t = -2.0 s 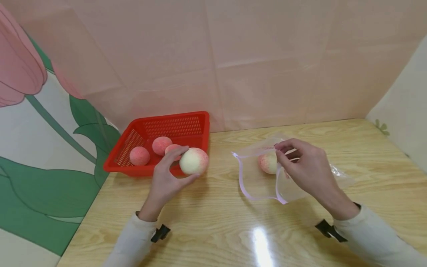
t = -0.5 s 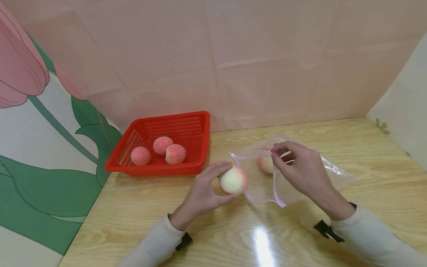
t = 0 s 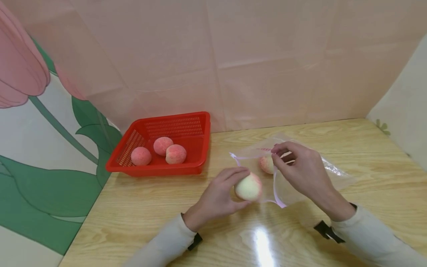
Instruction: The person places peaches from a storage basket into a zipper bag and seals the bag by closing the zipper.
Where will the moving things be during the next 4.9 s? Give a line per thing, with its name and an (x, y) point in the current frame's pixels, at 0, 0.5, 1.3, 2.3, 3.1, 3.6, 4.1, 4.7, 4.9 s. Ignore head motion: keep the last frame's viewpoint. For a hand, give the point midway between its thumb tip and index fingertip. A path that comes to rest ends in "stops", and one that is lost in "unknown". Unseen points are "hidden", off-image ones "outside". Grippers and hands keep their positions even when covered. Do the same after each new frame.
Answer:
pale yellow and pink peach: (248, 187) (253, 192) (256, 192) (263, 186) (274, 184) (274, 178) (259, 190) stops
left hand: (258, 189) (262, 194) (262, 193) (272, 189) (268, 193) (270, 191) (253, 188) (198, 153) (185, 150)

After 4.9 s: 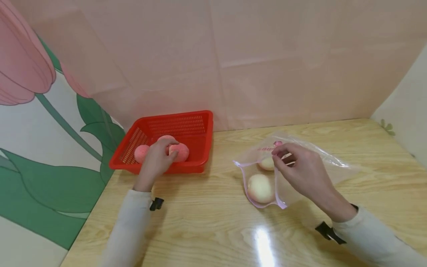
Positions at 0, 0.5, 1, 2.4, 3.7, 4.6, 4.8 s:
pink and yellow peach: (179, 153) (179, 152) (180, 151) (179, 144) (204, 159) (229, 183) (234, 189)
left hand: (187, 148) (186, 149) (191, 149) (187, 144) (212, 161) (237, 185) (243, 191)

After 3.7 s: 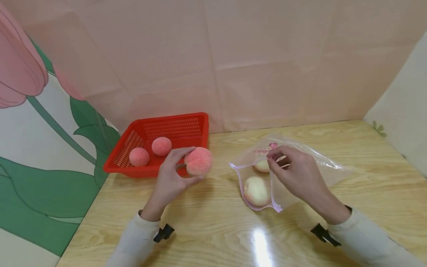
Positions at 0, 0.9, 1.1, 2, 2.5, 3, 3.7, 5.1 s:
pink and yellow peach: (198, 162) (224, 185) (229, 191) (246, 195) (242, 186) (248, 182) (250, 179) (267, 180)
left hand: (208, 163) (232, 187) (238, 194) (256, 196) (251, 186) (259, 183) (257, 179) (267, 184)
right hand: (277, 160) (277, 160) (277, 160) (273, 163) (267, 157) (269, 155) stops

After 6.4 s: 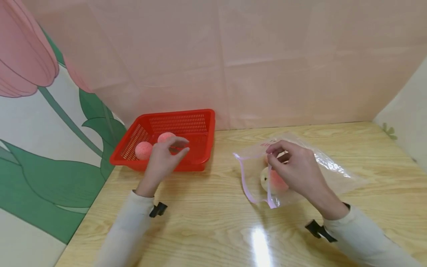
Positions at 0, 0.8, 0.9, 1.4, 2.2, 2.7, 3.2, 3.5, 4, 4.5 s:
pink peach: (143, 151) (143, 151) (143, 151) (146, 151) (148, 153) (149, 154) (149, 150) (147, 148) (144, 139) (148, 138)
left hand: (197, 148) (154, 145) (154, 145) (156, 145) (156, 151) (157, 152) (156, 147) (154, 146) (151, 137) (155, 136)

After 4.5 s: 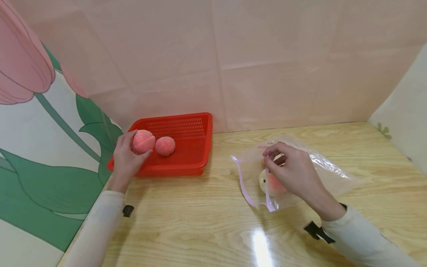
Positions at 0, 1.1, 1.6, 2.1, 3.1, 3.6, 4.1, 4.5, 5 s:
pink peach: (143, 142) (176, 155) (196, 165) (220, 176) (244, 186) (245, 189) (248, 189) stops
left hand: (152, 140) (185, 154) (205, 165) (230, 177) (255, 184) (255, 190) (258, 188) (255, 190) (255, 187)

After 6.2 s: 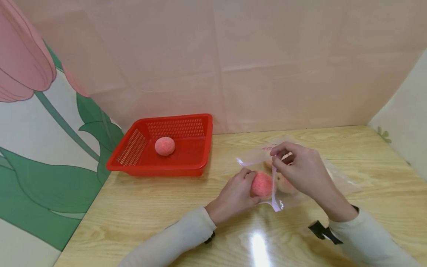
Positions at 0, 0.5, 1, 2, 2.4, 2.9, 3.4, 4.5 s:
pink peach: (262, 185) (272, 183) stops
left hand: (268, 187) (277, 186) (271, 186) (195, 146) (175, 145) (174, 145) (174, 147) (173, 149)

